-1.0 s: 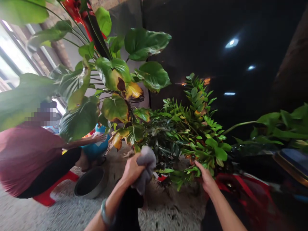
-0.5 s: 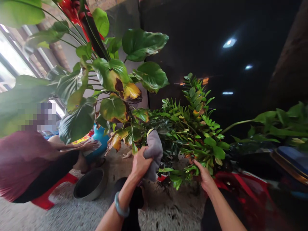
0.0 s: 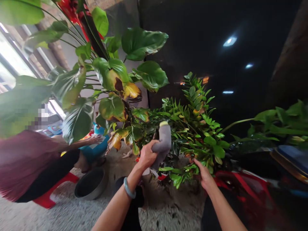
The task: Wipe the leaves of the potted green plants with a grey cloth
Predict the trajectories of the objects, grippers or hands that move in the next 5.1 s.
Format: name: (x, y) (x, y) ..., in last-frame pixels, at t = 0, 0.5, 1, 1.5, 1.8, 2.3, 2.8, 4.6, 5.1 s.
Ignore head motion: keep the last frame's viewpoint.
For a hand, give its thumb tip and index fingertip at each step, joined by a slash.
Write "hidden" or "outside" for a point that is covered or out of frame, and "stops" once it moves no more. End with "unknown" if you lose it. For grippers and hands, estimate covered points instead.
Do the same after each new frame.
grey cloth: (162, 145) (155, 185) (176, 176) (172, 166) (170, 157) (171, 159) (176, 159) (155, 142) (155, 151)
left hand: (157, 153)/(161, 147) (147, 187)/(153, 179) (169, 177)/(171, 168) (167, 168)/(170, 160) (162, 166)/(162, 157) (173, 178)/(164, 165) (171, 187)/(167, 165) (146, 154)/(151, 155) (145, 152)/(151, 154)
right hand: (192, 159)/(192, 162) (191, 161)/(191, 166) (191, 150)/(190, 153) (190, 149)/(190, 154) (189, 158)/(187, 166) (175, 180)/(171, 167) (171, 170)/(175, 164) (156, 149)/(157, 145) (153, 154)/(155, 149)

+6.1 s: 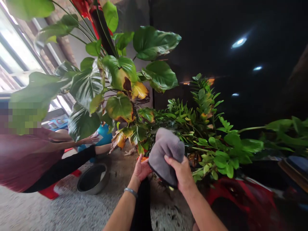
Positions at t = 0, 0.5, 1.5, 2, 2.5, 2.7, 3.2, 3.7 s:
grey cloth: (166, 155) (164, 166) (168, 178) (158, 179) (161, 158) (161, 151) (177, 176) (170, 185)
left hand: (143, 152)/(152, 157) (145, 153)/(153, 156) (145, 153)/(152, 158) (145, 154)/(152, 158) (145, 154)/(153, 156) (145, 154)/(152, 157) (143, 162)/(145, 160) (161, 170)/(164, 172)
right hand: (164, 155)/(166, 150) (163, 165)/(164, 160) (170, 174)/(168, 169) (158, 174)/(158, 170) unknown

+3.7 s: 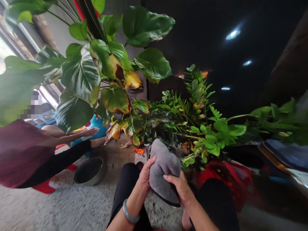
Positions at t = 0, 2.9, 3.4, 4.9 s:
grey cloth: (164, 169) (154, 144) (167, 142) (162, 144)
left hand: (156, 157)/(158, 159) (140, 143)/(145, 146) (143, 145)/(146, 146) (143, 144)/(146, 147)
right hand: (164, 175)/(165, 168) (154, 147)/(156, 144) (168, 144)/(168, 143) (160, 145)/(161, 146)

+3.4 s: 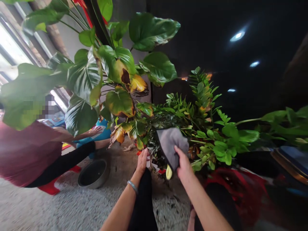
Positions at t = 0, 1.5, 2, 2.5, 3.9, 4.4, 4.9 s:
grey cloth: (172, 146) (167, 148) (157, 150) (161, 150) (150, 140) (161, 141) (181, 138)
right hand: (173, 149)/(173, 148) (165, 150)/(165, 150) (156, 151)/(157, 150) (161, 154)/(163, 153) (152, 148)/(154, 142) (161, 151)/(163, 145) (178, 145)/(182, 143)

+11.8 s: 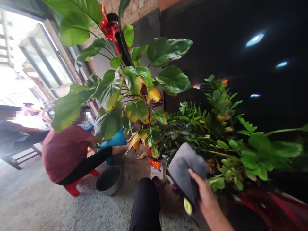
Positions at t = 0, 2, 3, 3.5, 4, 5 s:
grey cloth: (187, 171) (174, 167) (167, 153) (171, 159) (193, 143) (161, 166)
right hand: (188, 171)/(188, 170) (173, 164)/(172, 162) (172, 162)/(172, 154) (174, 162)/(173, 157) (195, 150)/(196, 149) (165, 169)/(165, 162)

